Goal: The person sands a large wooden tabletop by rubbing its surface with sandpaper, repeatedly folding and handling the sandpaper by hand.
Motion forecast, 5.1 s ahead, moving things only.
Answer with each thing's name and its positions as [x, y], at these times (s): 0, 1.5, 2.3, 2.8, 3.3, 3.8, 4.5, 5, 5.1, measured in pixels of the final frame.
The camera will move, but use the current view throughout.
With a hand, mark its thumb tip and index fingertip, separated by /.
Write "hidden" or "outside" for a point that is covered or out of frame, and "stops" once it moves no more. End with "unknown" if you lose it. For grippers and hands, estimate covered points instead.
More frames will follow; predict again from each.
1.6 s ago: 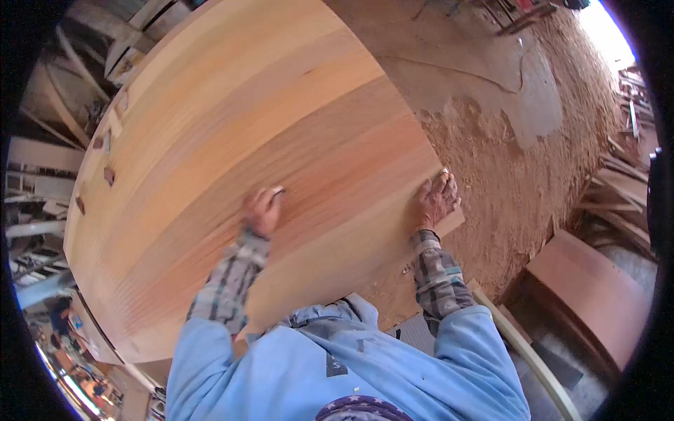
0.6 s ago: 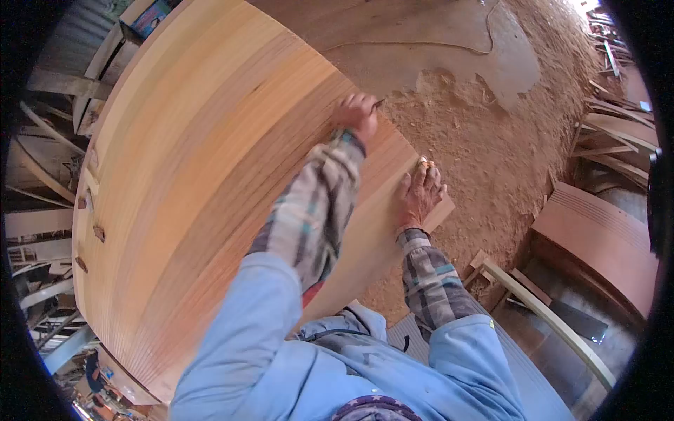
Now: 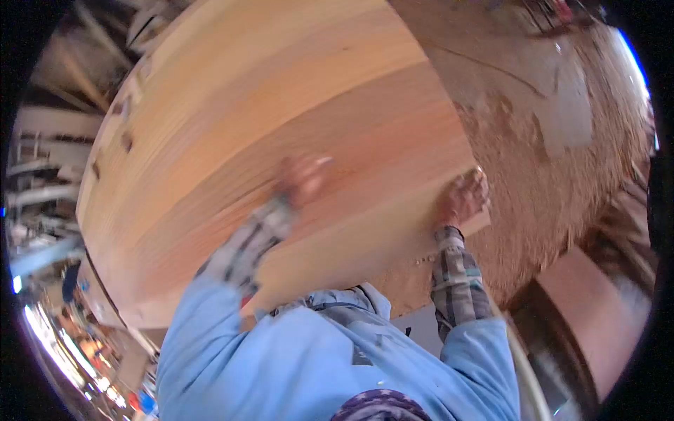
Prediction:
folded dark red sandpaper: [321, 165] [183, 252] [226, 213] [170, 232] [228, 188] [248, 183] [251, 186] [386, 114] [319, 147]
left hand: [320, 175]/[327, 162] [185, 247]/[183, 244] [217, 267]/[218, 263] [167, 284]/[161, 284] [195, 262]/[184, 266] [200, 251]/[188, 253] stops
right hand: [460, 179]/[479, 170] [459, 174]/[477, 165] [226, 218]/[227, 209] [176, 233]/[171, 232] [237, 191]/[231, 185] [266, 185]/[253, 180] [270, 184]/[254, 180] [395, 117]/[383, 114] [334, 148]/[322, 144]

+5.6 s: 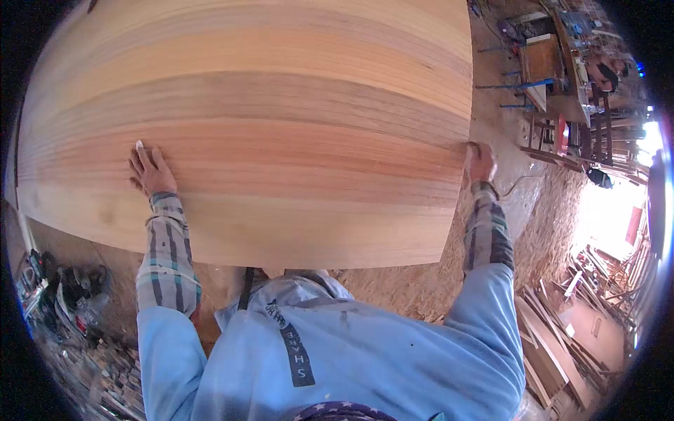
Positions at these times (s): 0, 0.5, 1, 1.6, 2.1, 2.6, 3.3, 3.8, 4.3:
folded dark red sandpaper: [471, 146] [263, 91] [246, 93] [322, 99] [268, 95] [188, 84] [163, 86] [277, 77] [116, 91]
right hand: [465, 146]/[462, 139] [280, 103]/[273, 94] [264, 108]/[251, 92] [326, 106]/[316, 94] [277, 107]/[261, 93] [204, 92]/[195, 79] [175, 91]/[170, 81] [277, 79]/[275, 75] [123, 91]/[122, 87]

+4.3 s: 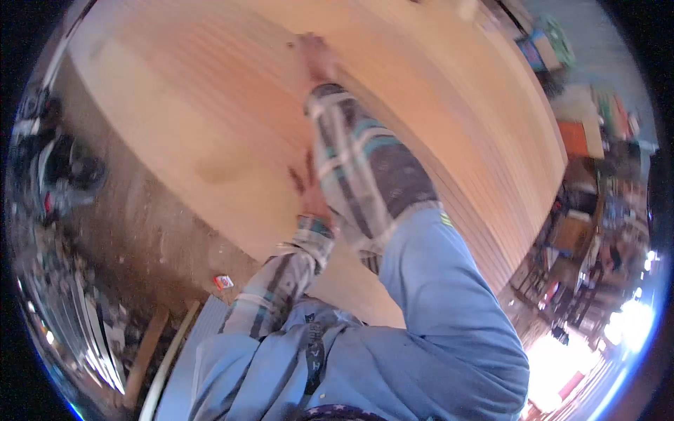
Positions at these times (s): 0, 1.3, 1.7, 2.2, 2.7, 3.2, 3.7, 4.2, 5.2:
folded dark red sandpaper: [293, 44] [473, 207] [347, 74] [470, 208] [330, 63] [393, 118] [460, 201] [498, 289] [451, 245]
left hand: [336, 189]/[321, 158] [324, 160]/[309, 135] [331, 166]/[316, 139] [327, 164]/[313, 139] [330, 166]/[317, 140] [329, 166]/[316, 138] [320, 162]/[307, 136] stops
right hand: [303, 53]/[301, 47] [474, 210]/[476, 207] [354, 85]/[356, 77] [467, 208]/[468, 203] [338, 72]/[340, 66] [401, 131]/[395, 115] [458, 213]/[457, 200] [501, 293]/[502, 290] [453, 257]/[454, 248]

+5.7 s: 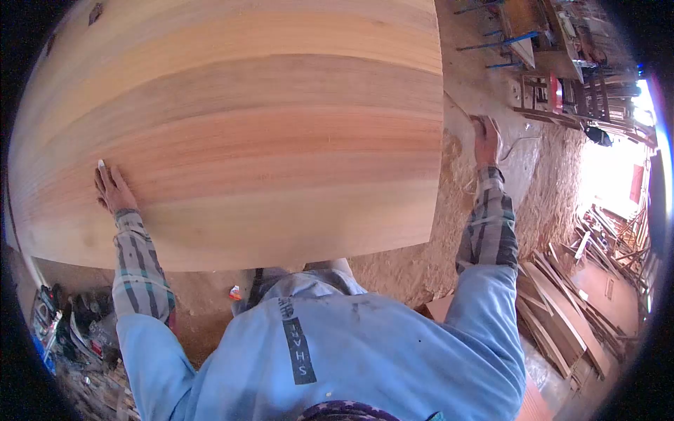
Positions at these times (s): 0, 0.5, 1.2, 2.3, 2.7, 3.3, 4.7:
folded dark red sandpaper: [475, 120] [438, 111] [338, 100] [178, 112] [320, 92] [271, 96] [197, 108]
right hand: [473, 123]/[472, 119] [436, 112]/[438, 106] [340, 103]/[346, 96] [192, 112]/[194, 102] [314, 93]/[315, 87] [271, 99]/[270, 92] [194, 110]/[195, 104]

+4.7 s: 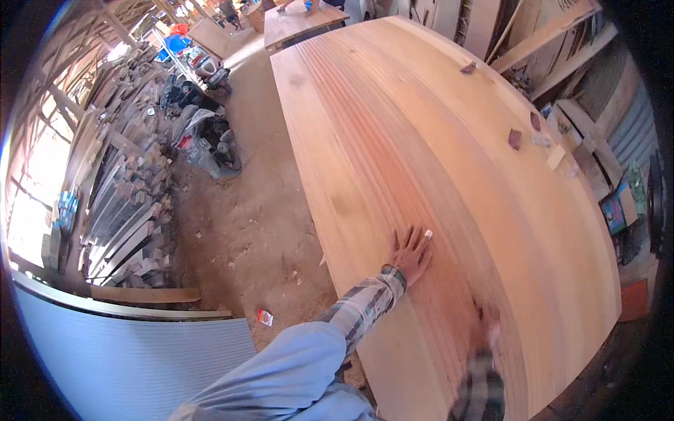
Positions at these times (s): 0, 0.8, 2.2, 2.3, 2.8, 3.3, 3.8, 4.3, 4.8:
folded dark red sandpaper: [479, 310] [478, 304] outside outside outside [447, 406] [434, 410] stops
left hand: [428, 252]/[426, 232] [428, 252]/[425, 231] [426, 325]/[427, 303] [431, 351]/[438, 331] [446, 418]/[456, 417] [444, 397]/[450, 393] [434, 404]/[447, 392] [430, 408]/[441, 402] [424, 403]/[442, 387]
right hand: [477, 309]/[482, 307] [476, 308]/[479, 303] outside outside outside [451, 414]/[450, 410] [444, 416]/[446, 408] [444, 410]/[448, 404] [439, 413]/[439, 406]

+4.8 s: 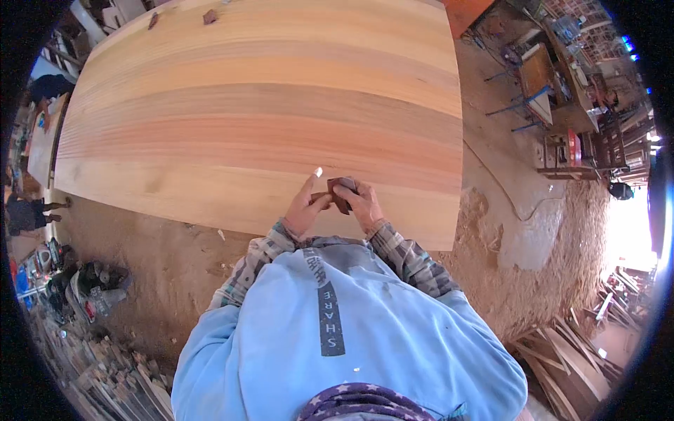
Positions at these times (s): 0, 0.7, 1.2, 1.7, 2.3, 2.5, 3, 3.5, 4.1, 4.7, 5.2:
folded dark red sandpaper: [342, 194] [305, 166] [244, 162] [198, 157] [127, 157] [184, 156] [109, 155] [114, 154] [126, 153] [130, 150] [138, 150]
left hand: [324, 198]/[321, 175] [254, 222]/[249, 213] [149, 229]/[148, 227] [118, 175]/[110, 173] [116, 172]/[109, 170] [115, 172]/[108, 171] [112, 171]/[107, 167] [90, 172]/[85, 170] unknown
right hand: [342, 187]/[337, 185] [316, 173]/[311, 165] [246, 166]/[244, 160] [194, 161]/[199, 157] [127, 160]/[131, 156] [184, 161]/[181, 156] [110, 158]/[112, 155] [114, 153]/[114, 152] [126, 157]/[125, 153] [129, 154]/[129, 149] [137, 155]/[137, 151]

